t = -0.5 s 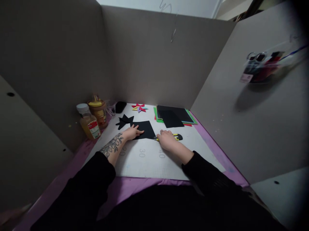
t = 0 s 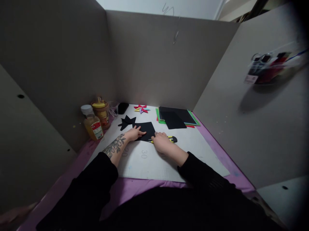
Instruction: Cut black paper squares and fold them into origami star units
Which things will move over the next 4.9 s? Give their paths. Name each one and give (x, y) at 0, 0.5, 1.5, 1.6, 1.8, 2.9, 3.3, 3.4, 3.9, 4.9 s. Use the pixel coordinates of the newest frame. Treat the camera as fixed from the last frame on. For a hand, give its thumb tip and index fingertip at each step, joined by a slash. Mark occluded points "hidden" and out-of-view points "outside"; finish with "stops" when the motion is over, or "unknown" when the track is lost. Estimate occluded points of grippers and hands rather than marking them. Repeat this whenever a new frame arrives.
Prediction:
yellow and black utility knife: (163, 140) (148, 147) (182, 137) stops
black paper square: hidden hidden (144, 131) (144, 131) (145, 131) (148, 131) (147, 135) (148, 134) (145, 131) (145, 122)
black paper square: (174, 121) (174, 121) (174, 121) (174, 121) (174, 121) (159, 120) (152, 119) (149, 124) (145, 127) (145, 121)
right hand: (155, 141)/(154, 140) (146, 149)/(143, 148) (151, 136)/(151, 126) (150, 136)/(151, 126) (158, 126)/(157, 122) unknown

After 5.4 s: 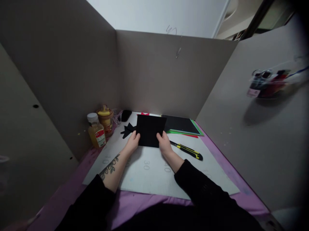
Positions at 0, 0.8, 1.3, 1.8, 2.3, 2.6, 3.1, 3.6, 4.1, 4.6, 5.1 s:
black paper square: (150, 131) (149, 129) (150, 130) (150, 133) (149, 132) (149, 132) (149, 137) (152, 136) (151, 133) (150, 125) (152, 122)
black paper square: (150, 131) (149, 129) (150, 130) hidden hidden hidden hidden (152, 147) (152, 144) hidden hidden
left hand: (140, 133)/(141, 131) (142, 136)/(143, 134) (143, 137)/(145, 135) (140, 133)/(141, 128) (140, 131)/(141, 129) (140, 132)/(142, 129) (140, 134)/(141, 133) (136, 134)/(143, 132) (135, 133)/(141, 131) (137, 134)/(142, 130) (144, 138)/(145, 135)

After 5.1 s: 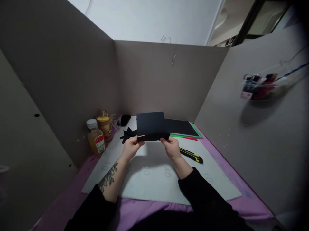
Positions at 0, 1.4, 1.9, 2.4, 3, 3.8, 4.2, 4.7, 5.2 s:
black paper square: (151, 126) (150, 127) (149, 126) (150, 127) (151, 136) (150, 140) (151, 141) (155, 141) (154, 142)
left hand: (144, 142)/(144, 139) (148, 141)/(144, 137) (148, 140)/(144, 137) (145, 140)/(144, 139) (142, 143)/(142, 143) (143, 145)/(144, 144) (145, 147)/(146, 146) (145, 147)/(151, 141) (144, 146)/(151, 140)
right hand: (161, 139)/(160, 141) (150, 142)/(151, 141) (160, 136)/(163, 142) (165, 135)/(165, 140) (158, 143)/(158, 142) (162, 135)/(162, 135) (163, 132)/(163, 135) (167, 129)/(166, 130) (169, 132)/(166, 129)

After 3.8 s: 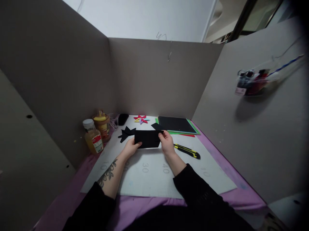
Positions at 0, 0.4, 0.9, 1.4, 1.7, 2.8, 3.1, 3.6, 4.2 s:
black paper square: (148, 139) (149, 139) (153, 139) (152, 140) (150, 137) (138, 133) (138, 133) (138, 133) (130, 131)
black paper square: hidden hidden hidden hidden hidden hidden hidden (152, 146) (162, 132)
left hand: (141, 144)/(142, 142) (143, 145)/(144, 144) (143, 145)/(149, 139) (142, 145)/(149, 139) (143, 143)/(146, 138) (130, 133)/(130, 132) (129, 134)/(129, 132) (129, 135)/(130, 133) (123, 133)/(123, 134)
right hand: (160, 133)/(159, 133) (161, 130)/(160, 133) (164, 127)/(163, 128) (166, 129)/(163, 127) (161, 126)/(161, 125) (152, 139)/(153, 132) (152, 143)/(154, 140) (161, 140)/(162, 141) (176, 133)/(177, 132)

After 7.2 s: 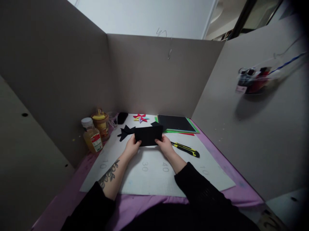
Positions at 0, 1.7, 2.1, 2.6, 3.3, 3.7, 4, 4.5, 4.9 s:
black paper square: (148, 135) (154, 142) (144, 139) (149, 134) (145, 133) (146, 136) (148, 137) (150, 137) (147, 140)
left hand: (142, 141)/(141, 134) (146, 143)/(147, 140) (138, 140)/(138, 137) (140, 137)/(141, 135) (138, 139)/(137, 137) (140, 136)/(139, 136) (141, 138)/(142, 137) (142, 139)/(143, 137) (135, 134)/(134, 132)
right hand: (155, 140)/(155, 136) (165, 128)/(163, 128) (174, 143)/(170, 140) (158, 124)/(157, 118) (158, 126)/(156, 119) (155, 128)/(155, 126) (157, 125)/(160, 127) (159, 125)/(162, 128) (157, 129)/(160, 132)

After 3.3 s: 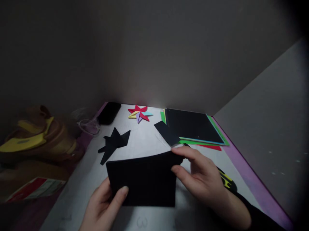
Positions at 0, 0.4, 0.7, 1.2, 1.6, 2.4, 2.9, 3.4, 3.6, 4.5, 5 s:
black paper square: (144, 181) (146, 175) (150, 179) (152, 180) (147, 194) (149, 207) (143, 202) (142, 197) (143, 196) (141, 196) (147, 202)
left hand: (127, 189)/(127, 173) (132, 180)/(132, 167) (135, 185)/(137, 173) (136, 190)/(138, 174) (120, 186)/(121, 166) (119, 190)/(123, 176) (114, 177)/(114, 168) (113, 175)/(110, 166) (113, 175)/(111, 165) (109, 194)/(115, 186) (119, 176)/(114, 160)
right hand: (174, 166)/(172, 150) (165, 159)/(164, 150) (170, 152)/(173, 154) (174, 153)/(179, 159) (168, 160)/(174, 165) (168, 161)/(174, 166) (165, 161)/(164, 155) (165, 164)/(164, 161) (165, 163)/(164, 160) (172, 174)/(167, 170) (164, 163)/(162, 159)

